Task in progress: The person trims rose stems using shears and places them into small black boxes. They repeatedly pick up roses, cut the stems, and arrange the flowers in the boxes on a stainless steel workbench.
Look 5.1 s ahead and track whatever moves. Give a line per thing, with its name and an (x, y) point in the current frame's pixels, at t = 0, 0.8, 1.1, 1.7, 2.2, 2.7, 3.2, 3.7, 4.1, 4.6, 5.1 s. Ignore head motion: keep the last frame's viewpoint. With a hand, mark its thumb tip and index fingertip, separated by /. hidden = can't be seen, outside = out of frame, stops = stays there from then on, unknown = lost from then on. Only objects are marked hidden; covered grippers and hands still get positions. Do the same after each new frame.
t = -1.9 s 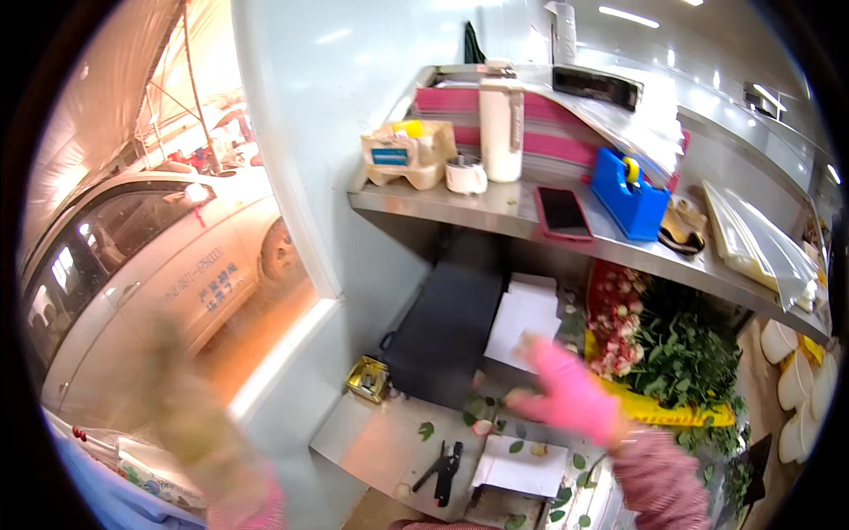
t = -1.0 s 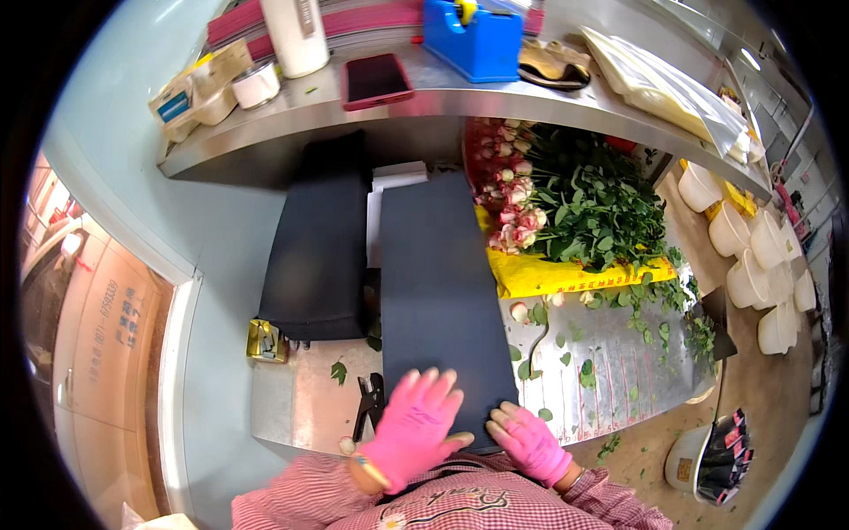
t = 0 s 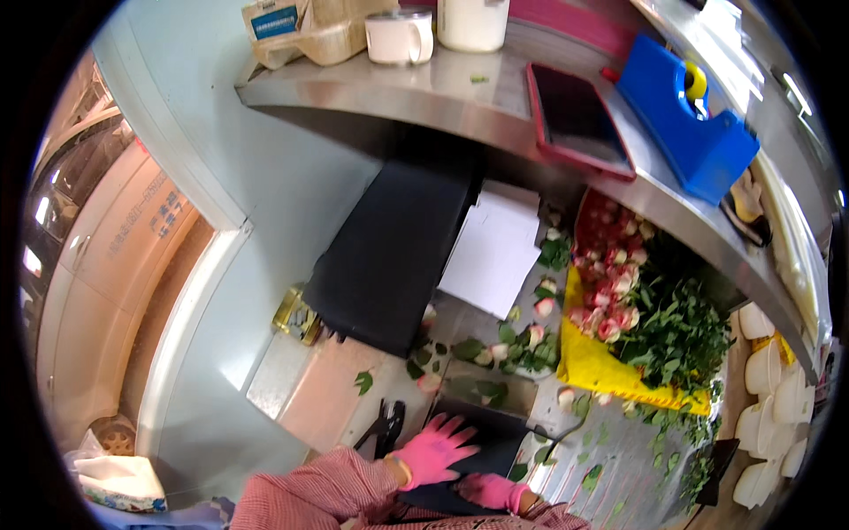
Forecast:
black wrapping sheet: (480, 450) (472, 441) (457, 446) (417, 469) (472, 468) (472, 463) (464, 466) (460, 479) (458, 480) (410, 503) (401, 508)
white paper sheet: (488, 258) (494, 264) (473, 270) (478, 467) (427, 459) (428, 444) (419, 456) (410, 460) (415, 455) (422, 438) (416, 432)
small bunch of pink-white roses: hidden hidden hidden hidden hidden (694, 343) (699, 372) (702, 407) (721, 470) (412, 486) (404, 465)
left hand: (455, 472)/(477, 444) (430, 476)/(440, 453) (422, 481)/(431, 456) (412, 479)/(421, 441) (405, 477)/(424, 445) (391, 475)/(415, 447) (380, 489)/(400, 459) (379, 484)/(404, 460) (381, 481)/(408, 459) (385, 471)/(411, 457) (388, 473)/(406, 448)
right hand: (462, 498)/(453, 490) (525, 276)/(511, 274) (486, 291)/(501, 292) (492, 493)/(506, 498) (551, 417)/(554, 414) (689, 341)/(688, 332) (633, 269)/(637, 265) (711, 394)/(707, 376) (719, 473)/(746, 430) (426, 502)/(422, 481) (422, 481)/(426, 467)

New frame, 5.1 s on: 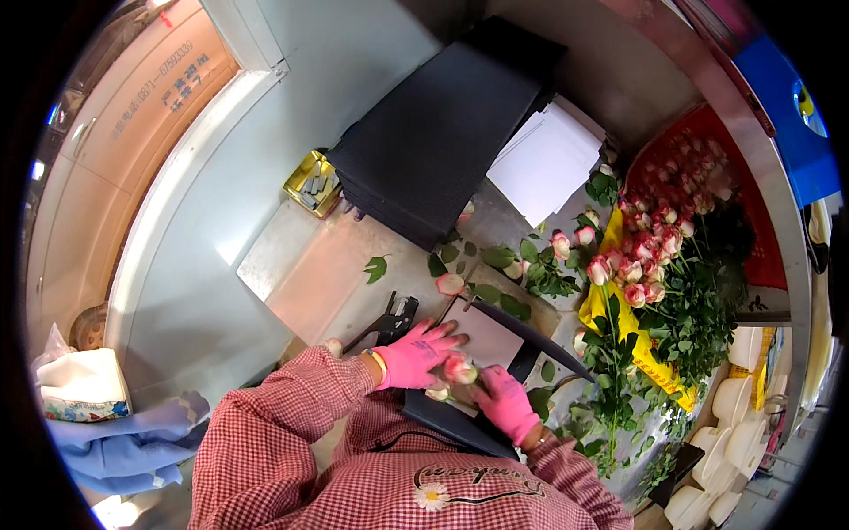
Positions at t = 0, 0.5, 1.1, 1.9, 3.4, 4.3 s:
black wrapping sheet: (467, 419) (484, 401) (470, 406) (449, 417) (448, 420) (435, 413)
white paper sheet: (480, 344) (469, 353) (459, 356) (477, 325) (482, 330) (466, 376)
small bunch of pink-white roses: (455, 376) (437, 384) (422, 385) stops
small bunch of pink-white roses: (601, 269) (601, 269) (597, 363) (461, 345) (444, 365) (444, 362)
pink-white rose stem: hidden hidden hidden hidden (484, 367) (452, 336)
left hand: (437, 383)/(460, 360) (438, 382)/(443, 368) (427, 382)/(432, 368) (440, 380)/(455, 351) (449, 368)/(462, 342) (441, 350)/(458, 339)
right hand: (470, 395)/(475, 381) (573, 347)/(577, 334) (602, 392)/(611, 360) (477, 357)/(483, 342) (520, 391)/(517, 370) (582, 190)/(582, 194)

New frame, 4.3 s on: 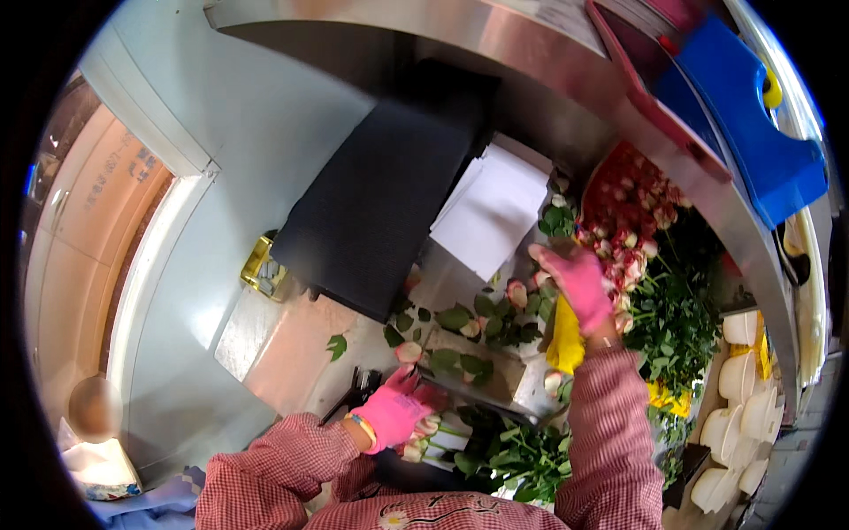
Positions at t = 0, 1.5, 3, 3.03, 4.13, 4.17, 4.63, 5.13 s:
black wrapping sheet: (424, 470) (434, 481) (423, 477) (424, 480) (436, 486) (434, 486) (427, 485) (420, 482)
white paper sheet: (490, 215) (486, 457) (447, 435) (448, 435) (469, 410) (468, 410) (455, 426) (451, 423)
small bunch of pink-white roses: hidden hidden (756, 411) (769, 438) (436, 448) (434, 450) (413, 454) (408, 450)
left hand: (422, 414)/(437, 402) (429, 420)/(447, 398) (414, 458)/(442, 437) (414, 457)/(443, 437) (417, 455)/(444, 434) (418, 454)/(445, 431) (415, 455)/(423, 438) (416, 453)/(425, 433)
right hand: (536, 250)/(539, 250) (513, 482)/(514, 470) (748, 415)/(758, 396) (751, 417)/(763, 397) (451, 462)/(455, 443) (448, 461)/(453, 443) (557, 444)/(558, 431) (659, 436)/(668, 425)

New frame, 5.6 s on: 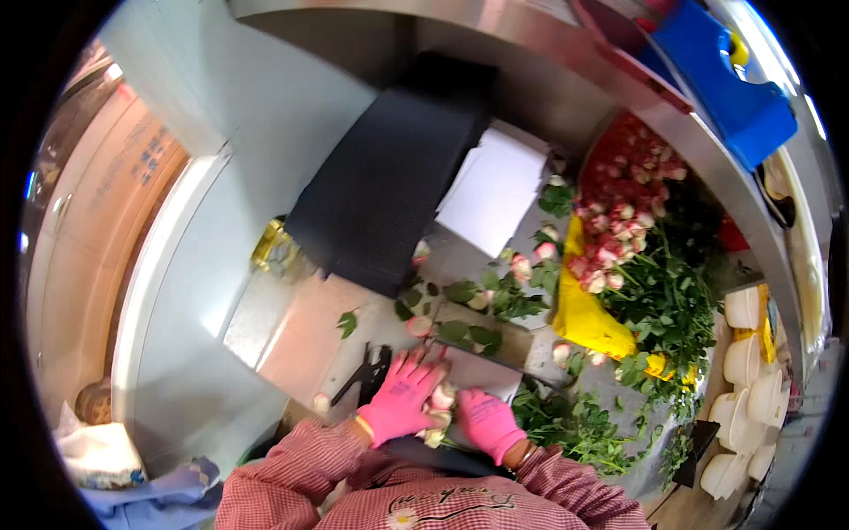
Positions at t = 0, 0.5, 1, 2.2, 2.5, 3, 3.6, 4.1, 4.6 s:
black wrapping sheet: (444, 456) (484, 376) (447, 456) (459, 373) (440, 451) (450, 459) (483, 373) (423, 450) (452, 465)
white paper sheet: (480, 379) (480, 402) (474, 381) (454, 386) (462, 406) (463, 430) (465, 420) (465, 419) hidden
white paper sheet: (491, 193) (491, 193) (491, 193) (491, 193) (491, 193) (491, 193) (491, 193) (530, 206) (460, 403)
small bunch of pink-white roses: (443, 397) (445, 401) (443, 405) (435, 380) (438, 399) (445, 407) (439, 405) (437, 408) hidden
pink-white rose stem: hidden hidden (497, 421) (454, 386) (446, 379) (454, 380) (447, 385) (445, 387) hidden
pink-white rose stem: hidden hidden hidden (709, 347) (721, 416) (460, 358) hidden hidden hidden
left hand: (443, 418)/(444, 366) (436, 426)/(450, 398) (438, 424)/(448, 393) (420, 419)/(432, 392) (436, 419)/(451, 387) (446, 419)/(457, 393) (424, 404)/(446, 395) (427, 409)/(444, 391) (432, 390)/(451, 365)
right hand: (459, 411)/(463, 403) (662, 254)/(670, 246) (523, 440)/(532, 419) (715, 355)/(711, 343) (720, 425)/(733, 403) (485, 375)/(486, 365) (515, 228)/(526, 223) (546, 233)/(549, 234) (490, 422)/(489, 417)

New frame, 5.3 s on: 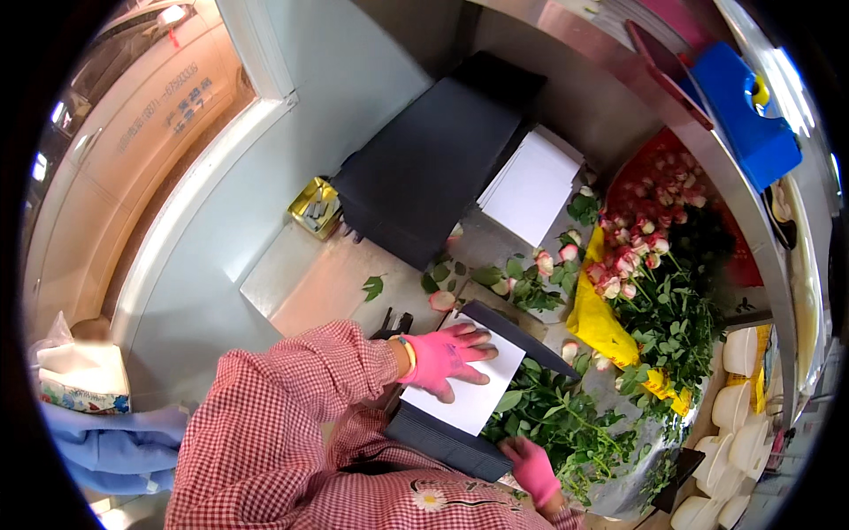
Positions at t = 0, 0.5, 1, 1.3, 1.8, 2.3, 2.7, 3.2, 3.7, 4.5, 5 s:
black wrapping sheet: (454, 437) (468, 416) (461, 396) (466, 386) (483, 371) (473, 379) (473, 382) (478, 382) (469, 373) (467, 374) (437, 357)
black plier stapler: (394, 326) (394, 326) (394, 326) (394, 326) (394, 326) (390, 338) (396, 374) (375, 368) (524, 434) (507, 431) (521, 476)
white paper sheet: (467, 376) (482, 361) (461, 327) (461, 327) hidden hidden hidden hidden hidden hidden hidden
left hand: (445, 395)/(485, 380) (453, 391)/(489, 378) (422, 371)/(420, 353) (447, 366)/(434, 360) (444, 361)/(434, 357) (395, 371)/(370, 328) (367, 400)/(384, 359) (344, 372)/(368, 346) (432, 437)/(473, 407) (432, 435)/(468, 412) (386, 325)/(382, 292)
right hand: (500, 452)/(504, 441) (515, 439)/(535, 395) (477, 382)/(481, 375) (503, 336)/(511, 307) (455, 395)/(458, 380) (450, 376)/(450, 340) (449, 374)/(451, 340) (453, 384)/(470, 343) (522, 465)/(522, 445) (513, 457)/(514, 438) (505, 502)/(502, 489)

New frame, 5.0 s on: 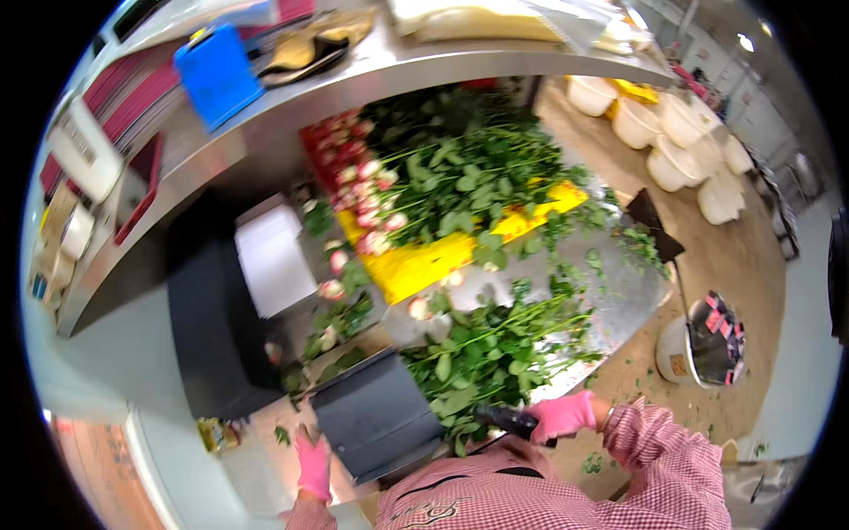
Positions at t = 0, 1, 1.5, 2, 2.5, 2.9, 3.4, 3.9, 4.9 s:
black wrapping sheet: (375, 415) (498, 374) (516, 365) (520, 375) (521, 368) (512, 355) (513, 352) (517, 302) (521, 341)
black plier stapler: (508, 420) (652, 359) (542, 298) (544, 279) (542, 307) (615, 354) (591, 372) (624, 322) (602, 348)
left hand: (323, 439)/(300, 424) (437, 371)/(427, 366) (520, 319)/(514, 316) (519, 322)/(506, 322) (523, 318)/(513, 314) (560, 380)/(561, 369) (562, 380)/(564, 375) (547, 282)/(546, 270) (584, 384)/(569, 361)
right hand: (529, 444)/(523, 434) (670, 370)/(656, 366) (559, 278)/(544, 276) (570, 281)/(552, 279) (567, 302)/(554, 296) (632, 360)/(624, 363) (600, 386)/(593, 383) (630, 336)/(620, 342) (603, 358)/(594, 353)

